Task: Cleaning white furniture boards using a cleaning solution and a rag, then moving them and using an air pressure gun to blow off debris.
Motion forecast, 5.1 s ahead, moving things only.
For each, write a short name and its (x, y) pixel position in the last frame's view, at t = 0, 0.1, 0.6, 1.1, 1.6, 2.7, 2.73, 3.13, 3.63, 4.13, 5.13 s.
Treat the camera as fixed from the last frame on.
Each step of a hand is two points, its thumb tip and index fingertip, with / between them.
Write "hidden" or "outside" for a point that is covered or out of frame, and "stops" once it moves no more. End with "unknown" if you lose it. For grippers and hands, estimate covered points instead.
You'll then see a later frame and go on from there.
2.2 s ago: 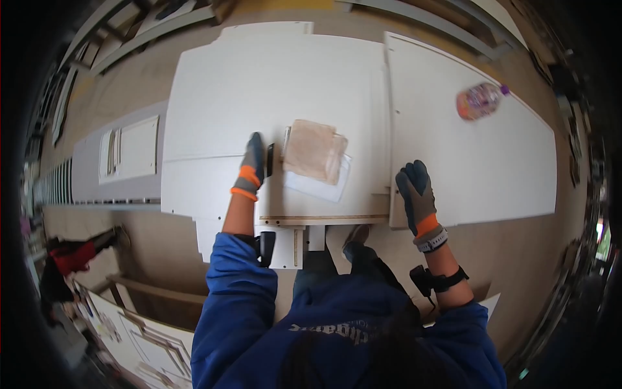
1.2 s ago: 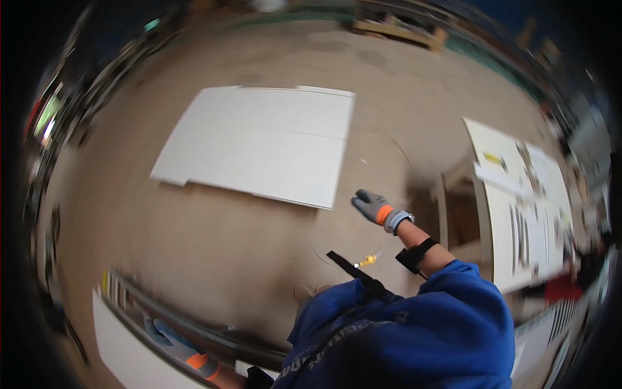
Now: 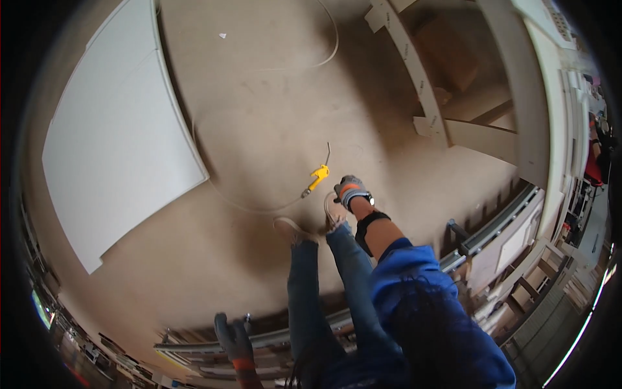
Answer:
yellow air blow gun: (321, 174) (321, 174) (320, 180) (380, 177) (471, 284) outside outside outside outside outside outside
plastic bottle with purple cap: outside outside outside outside outside outside outside outside outside outside (429, 388)
left hand: (234, 324)/(221, 317) (236, 320)/(224, 314) (237, 312)/(225, 305) (249, 314)/(239, 306) (221, 387)/(203, 376) outside outside outside outside outside (423, 385)/(436, 381)
right hand: (332, 188)/(340, 188) (318, 186)/(331, 186) (311, 185)/(317, 187) (362, 184)/(360, 179) outside/(371, 353) outside outside outside outside outside outside

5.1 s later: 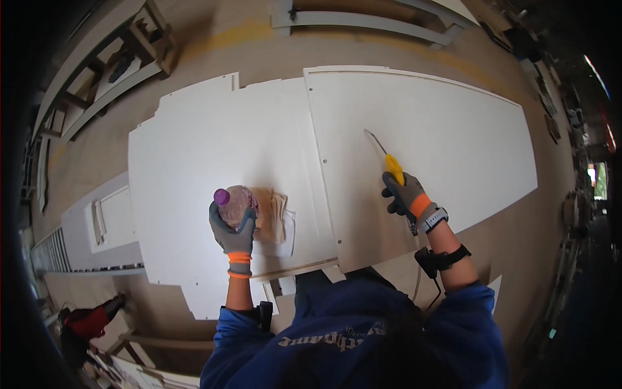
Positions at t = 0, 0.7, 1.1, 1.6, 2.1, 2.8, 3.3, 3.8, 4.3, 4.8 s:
yellow air blow gun: (394, 167) (454, 226) (491, 241) (512, 220) (474, 231) (530, 207) (537, 184) (542, 174) (541, 178) (546, 198)
plastic bottle with purple cap: (236, 206) (247, 161) (263, 133) (247, 139) (281, 138) stops
left hand: (249, 210)/(217, 199) (256, 163)/(227, 150) (270, 131)/(245, 125) (250, 142)/(218, 141) (384, 191)/(375, 164) (469, 183)/(463, 163) (464, 176)/(459, 158) (509, 134)/(505, 119) (518, 127)/(515, 114) (524, 155)/(524, 142)
right hand: (385, 173)/(389, 181) (449, 229)/(445, 238) (479, 245)/(475, 252) (501, 219)/(496, 225) (478, 236)/(474, 238) (519, 210)/(515, 214) (533, 187)/(530, 193) (540, 174)/(537, 180) (542, 177)/(541, 183) (547, 200)/(544, 206)

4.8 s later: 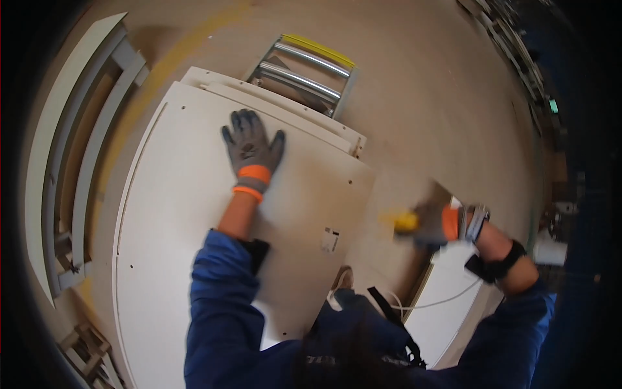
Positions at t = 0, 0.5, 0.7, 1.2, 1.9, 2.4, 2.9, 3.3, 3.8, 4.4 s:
yellow air blow gun: (401, 221) (424, 251) (420, 246) (311, 320) outside outside outside outside (188, 381) (329, 369)
left hand: (277, 133)/(250, 112) (367, 202)/(357, 171) (294, 213)/(270, 195) (245, 329)/(220, 338) outside (190, 378)/(169, 375) outside (168, 379)/(156, 381) (174, 351)/(153, 347) (267, 348)/(242, 335)
right hand: (398, 253)/(406, 245) (426, 271)/(434, 271) (415, 264)/(418, 262) (307, 277)/(313, 266) (227, 388)/(232, 381) (170, 388)/(177, 385) outside/(192, 384) (172, 375)/(181, 371) (206, 354)/(222, 351) (342, 338)/(354, 335)

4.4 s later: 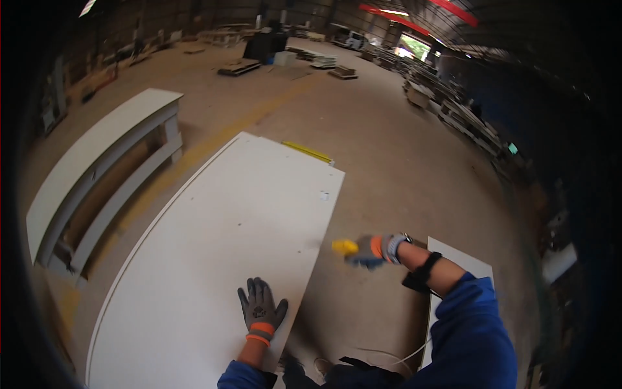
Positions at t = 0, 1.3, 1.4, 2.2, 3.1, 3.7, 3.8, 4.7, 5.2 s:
yellow air blow gun: (344, 247) outside outside outside outside hidden hidden hidden hidden
left hand: (284, 302)/(262, 281) outside outside outside outside unknown
right hand: (349, 244)/(359, 250) outside outside outside outside unknown

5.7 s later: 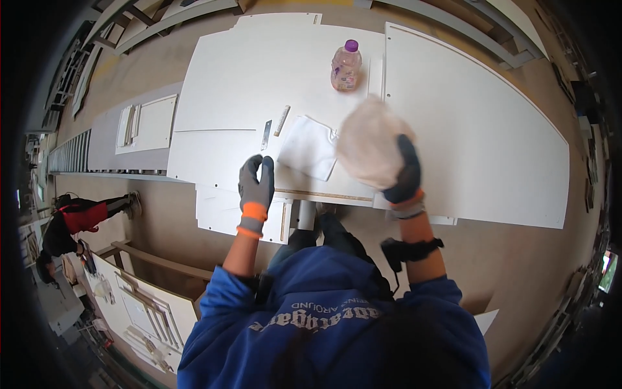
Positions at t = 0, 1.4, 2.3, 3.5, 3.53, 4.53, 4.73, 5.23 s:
plastic bottle with purple cap: (346, 68) (346, 68) (380, 112) (383, 116) (382, 118) (332, 119) (325, 108) (323, 127)
beige rag: (374, 143) (470, 160) (447, 146) (429, 148) (430, 147) (389, 125) (426, 113) (486, 197)
white cloth: (309, 147) (341, 131) (358, 163) (269, 152) (270, 153) (315, 188) (333, 162) (340, 161)
left hand: (279, 163)/(265, 160) (341, 108)/(308, 84) (362, 137)/(355, 91) (340, 134)/(343, 91) (339, 136)/(342, 92) (317, 140)/(299, 113) (332, 127)/(314, 106) (331, 144)/(308, 125)
right hand: (404, 140)/(378, 129) (498, 162)/(481, 145) (480, 147)/(455, 131) (468, 141)/(435, 122) (468, 141)/(435, 122) (424, 108)/(391, 98) (463, 112)/(440, 98) (511, 210)/(500, 189)

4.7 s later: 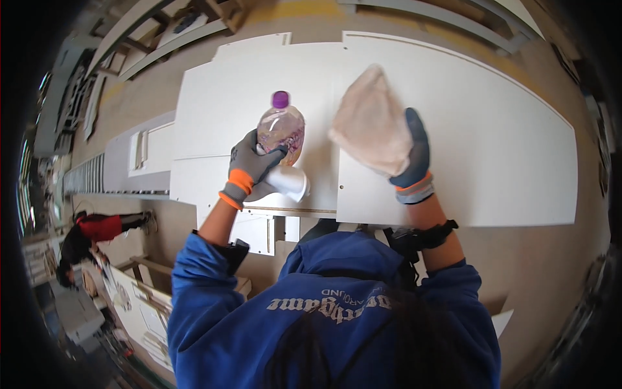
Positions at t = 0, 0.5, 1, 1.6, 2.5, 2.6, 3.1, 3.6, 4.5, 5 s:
plastic bottle with purple cap: (280, 131) (296, 145) (305, 148) stops
beige rag: (372, 122) (461, 203) (482, 271) (490, 288) (557, 265) (562, 264) (560, 245) (571, 196) (567, 166) (567, 131)
white cloth: (285, 183) (311, 176) (382, 175) (382, 160) (539, 193) (543, 201) (534, 185) (537, 187) (545, 172) (547, 174)
left hand: (282, 151)/(268, 132) (300, 161)/(281, 145) (367, 141)/(358, 134) (381, 169)/(331, 161) (539, 188)/(538, 188) (545, 194)/(545, 194) (535, 181)/(534, 181) (537, 182)/(536, 180) (546, 168)/(544, 169) (548, 173)/(545, 171)
right hand: (412, 113)/(380, 103) (490, 216)/(475, 193) (502, 287)/(500, 266) (504, 302)/(502, 284) (560, 279)/(562, 264) (564, 278)/(567, 264) (564, 252)/(564, 242) (570, 190)/(571, 189) (564, 169)/(567, 162) (565, 130)/(568, 127)

